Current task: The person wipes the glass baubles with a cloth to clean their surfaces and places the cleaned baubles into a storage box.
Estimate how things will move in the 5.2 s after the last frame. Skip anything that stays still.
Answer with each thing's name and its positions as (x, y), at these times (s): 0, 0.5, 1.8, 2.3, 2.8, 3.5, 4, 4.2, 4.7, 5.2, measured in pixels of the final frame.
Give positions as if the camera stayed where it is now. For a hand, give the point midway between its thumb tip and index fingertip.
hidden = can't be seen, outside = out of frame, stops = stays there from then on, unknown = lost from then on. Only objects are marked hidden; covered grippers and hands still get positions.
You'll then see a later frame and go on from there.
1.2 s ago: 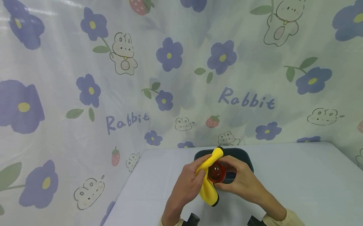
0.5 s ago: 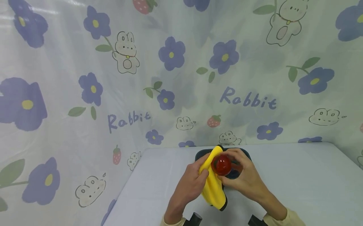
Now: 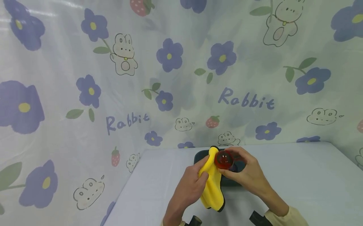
red glass bauble: (224, 160) (222, 164) (213, 174) (216, 169) (221, 162) (221, 165) (217, 175) (216, 177) (220, 176) (223, 163)
yellow cloth with black trim: (212, 182) (210, 179) (205, 186) (207, 185) (209, 184) (208, 182) (207, 184) (207, 187) (211, 191) (213, 195)
left hand: (204, 164) (203, 163) (202, 163) (202, 164) (204, 164) (201, 164) (204, 164) (205, 165) (207, 168) (199, 176)
right hand: (218, 161) (215, 165) (207, 175) (211, 170) (214, 163) (213, 166) (208, 177) (207, 179) (214, 176) (217, 164)

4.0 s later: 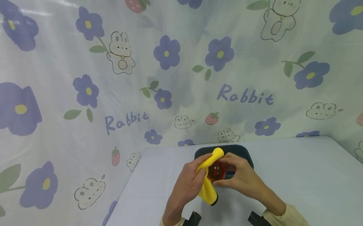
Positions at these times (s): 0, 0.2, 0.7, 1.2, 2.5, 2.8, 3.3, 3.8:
red glass bauble: (216, 172) (216, 174) (219, 173) (222, 160) (208, 154) (206, 157) (205, 163) (203, 165)
yellow cloth with black trim: (207, 181) (206, 184) (210, 188) (213, 192) (189, 210) stops
left hand: (204, 161) (204, 163) (207, 165) (199, 173) (171, 200) stops
right hand: (208, 174) (207, 176) (213, 173) (216, 161) (203, 155) (199, 159) (198, 165) (196, 169)

